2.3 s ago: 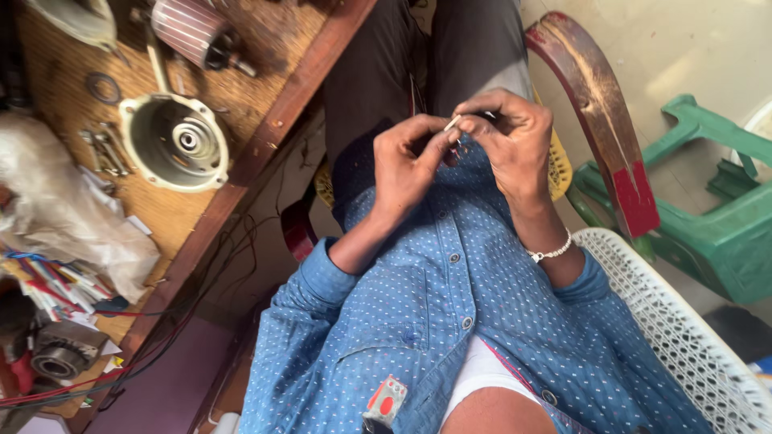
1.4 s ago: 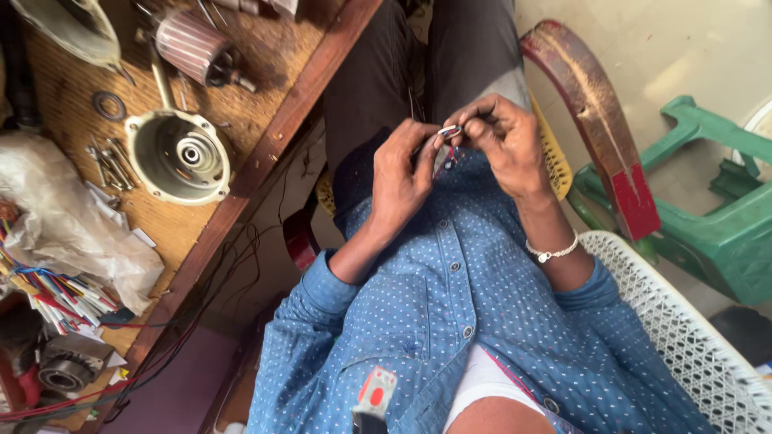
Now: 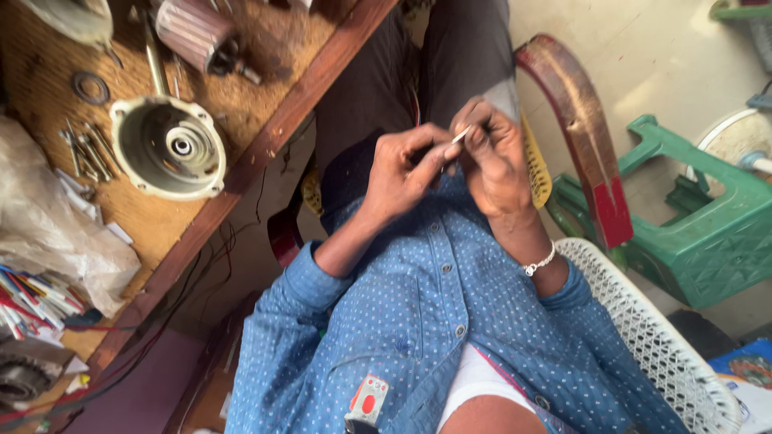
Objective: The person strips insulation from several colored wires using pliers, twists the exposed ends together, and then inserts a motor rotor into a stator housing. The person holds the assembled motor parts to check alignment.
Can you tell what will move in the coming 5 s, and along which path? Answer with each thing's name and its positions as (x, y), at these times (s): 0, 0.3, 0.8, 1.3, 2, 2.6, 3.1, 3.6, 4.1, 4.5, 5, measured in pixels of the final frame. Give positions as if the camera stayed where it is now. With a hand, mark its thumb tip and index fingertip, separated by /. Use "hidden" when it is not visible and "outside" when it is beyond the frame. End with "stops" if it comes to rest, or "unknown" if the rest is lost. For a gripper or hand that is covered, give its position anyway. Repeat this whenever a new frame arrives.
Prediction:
bundle of thin colored wires: (460, 139) (456, 135) (441, 127) (459, 125) (430, 151) (416, 143) (411, 129) (437, 115) (413, 119) (456, 92) (521, 110)
green-handled pliers with yellow and red tape: hidden hidden hidden hidden hidden outside outside (370, 112) (378, 14) (550, 113) (523, 157)
left hand: (452, 145)/(456, 150) (449, 142)/(456, 146) (439, 131)/(450, 135) (451, 136)/(457, 131) (418, 152)/(422, 149) (403, 149)/(409, 156) (403, 135)/(409, 145) (433, 120)/(441, 124) (403, 129)/(410, 129) (442, 105)/(452, 102) (507, 112)/(509, 105)
right hand: (474, 132)/(466, 143) (476, 120)/(459, 126) (461, 134)/(450, 110) (472, 113)/(471, 116) (504, 82)/(495, 89) unknown

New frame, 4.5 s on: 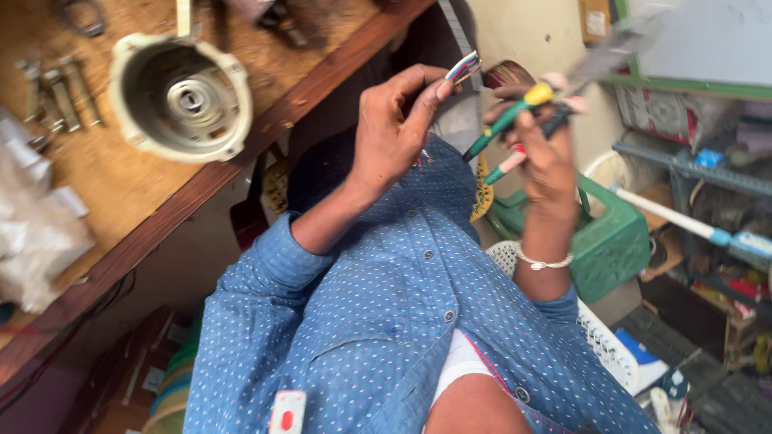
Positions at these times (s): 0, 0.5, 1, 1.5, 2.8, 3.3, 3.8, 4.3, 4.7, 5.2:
bundle of thin colored wires: (458, 72) (510, 100) (484, 102) (495, 123) (461, 98) (489, 118) (530, 100) (537, 116) (515, 127) (531, 129)
green-handled pliers with yellow and red tape: (552, 99) (507, 145) (505, 130) (500, 145) hidden hidden hidden hidden hidden hidden
left hand: (445, 83)/(451, 83) (499, 100)/(498, 94) (487, 114)/(484, 111) (494, 128)/(491, 121) (459, 100)/(457, 113) (482, 123)/(478, 123) (491, 124)/(489, 127) (494, 137)/(495, 139) (506, 136)/(507, 130) (470, 157)/(470, 174)
right hand: (516, 114)/(506, 88) (476, 189)/(478, 140) (468, 175)/(476, 142) (460, 169)/(467, 151) (516, 80)/(531, 18) (481, 130)/(497, 113) (616, 75)/(592, 89) (636, 72)/(625, 81) (534, 126)/(533, 112) (627, 104)/(620, 91)

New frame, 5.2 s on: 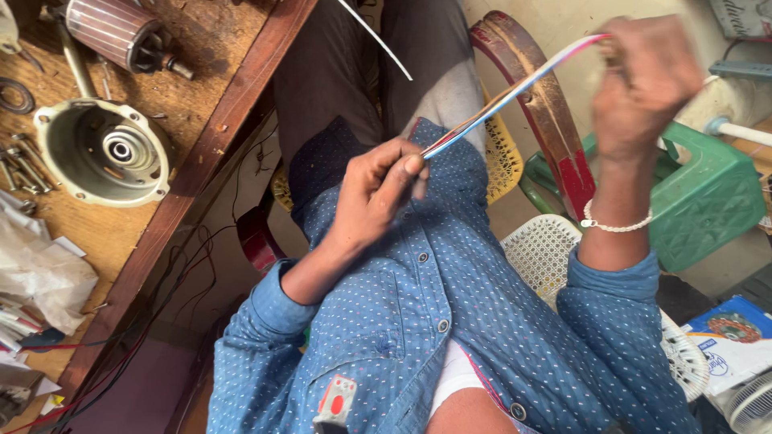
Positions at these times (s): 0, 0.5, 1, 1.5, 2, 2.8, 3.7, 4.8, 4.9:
bundle of thin colored wires: (489, 111) (481, 150) (484, 169) (469, 153) (444, 126) (415, 131) (395, 96) (401, 63) (388, 63)
left hand: (419, 155)/(427, 171) (468, 141)/(472, 150) (475, 183)/(463, 192) (427, 131)/(439, 168) (443, 127)/(434, 95) (406, 126)/(426, 94) (410, 82)/(409, 97) (399, 80)/(425, 87) (395, 80)/(419, 83)
right hand: (608, 57)/(592, 45) (505, 160)/(502, 155) (498, 163)/(502, 162) (453, 129)/(473, 112) (472, 103)/(448, 108) (448, 114)/(444, 106) (438, 89)/(424, 83) (440, 113)/(444, 62) (408, 101)/(423, 64)

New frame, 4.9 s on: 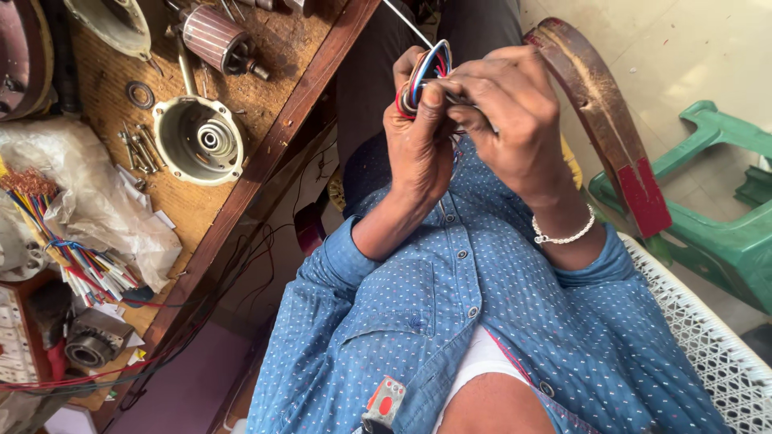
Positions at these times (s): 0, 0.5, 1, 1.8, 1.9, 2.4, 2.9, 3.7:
bundle of thin colored wires: (426, 76) (478, 105) (521, 154) (466, 153) (460, 146) (463, 127) (467, 152) (475, 128)
left hand: (433, 91)/(456, 95) (444, 123)/(480, 87) (455, 186)/(465, 155) (472, 173)/(488, 127) (465, 178)/(483, 129) (430, 179)/(455, 126) (430, 201)/(455, 184) (452, 164)/(457, 142)
right hand: (442, 108)/(457, 76) (511, 94)/(522, 91) (600, 115)/(608, 119) (504, 141)/(502, 152) (508, 126)/(505, 131) (523, 91)/(517, 91) (548, 86)/(539, 75) (475, 128)/(488, 61)

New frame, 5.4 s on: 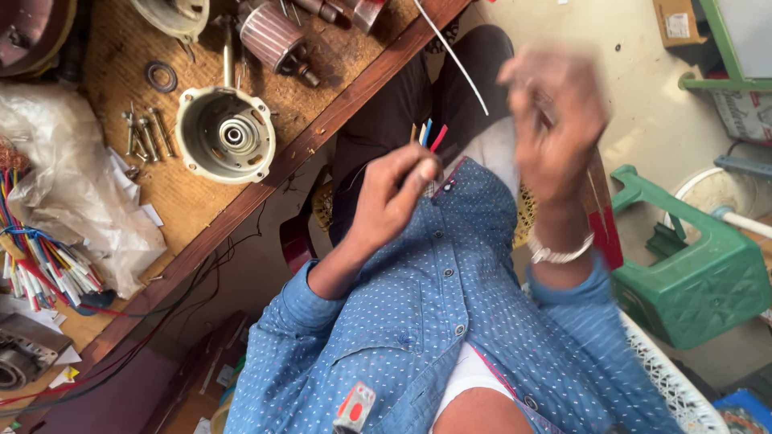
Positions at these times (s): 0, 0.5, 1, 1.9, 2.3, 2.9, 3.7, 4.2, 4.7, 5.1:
bundle of thin colored wires: (431, 145) (427, 145) (437, 151) (449, 159) (442, 158) (496, 146) (543, 129) (461, 133) (465, 113) (491, 141)
green-handled pliers with yellow and red tape: hidden hidden hidden (517, 181) (502, 182) (509, 191) (583, 170) (524, 196) (545, 215) (526, 182)
left hand: (438, 167)/(439, 177) (431, 159)/(435, 165) (442, 160)/(449, 172) (496, 169)/(501, 153) (487, 170)/(486, 157) (514, 184)/(484, 188) (491, 155)/(493, 137) (453, 118)/(431, 125) (456, 124)/(468, 128) (498, 166)/(493, 166)
right hand: (506, 87)/(513, 71) (514, 74)/(525, 45) unknown

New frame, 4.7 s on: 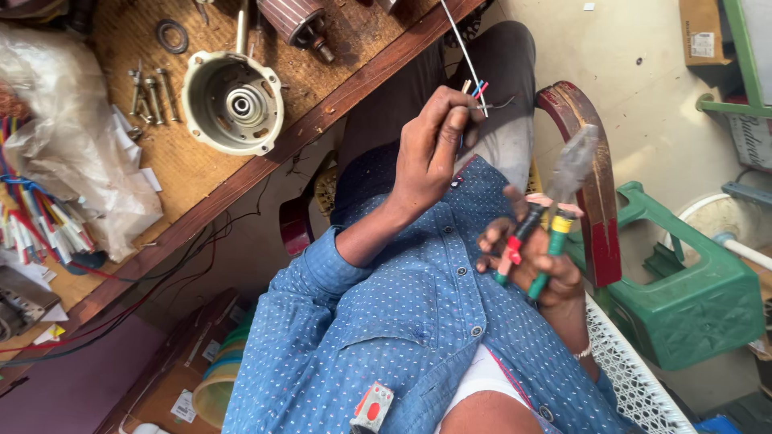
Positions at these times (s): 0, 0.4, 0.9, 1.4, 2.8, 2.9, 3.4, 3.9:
bundle of thin colored wires: (475, 99) (501, 130) (497, 133) (505, 134) (508, 146) (509, 149) (504, 157) (502, 163)
green-handled pliers with yellow and red tape: (552, 211) (535, 174) (521, 183) (498, 189) (650, 179) (613, 163) (584, 165) (548, 182)
left hand: (464, 110)/(477, 115) (507, 157)/(502, 157) (513, 165)/(504, 158) (509, 167)/(488, 178) (493, 162)/(467, 148) (494, 166)/(469, 154) (491, 175)/(485, 164) (483, 160)/(489, 158)
right hand: (549, 254)/(514, 182) (509, 213)/(511, 181) (515, 221)/(525, 172) (488, 218)/(488, 185) (599, 186)/(640, 161) (548, 172)/(584, 149) (512, 173)/(538, 158) (503, 192)/(511, 175)

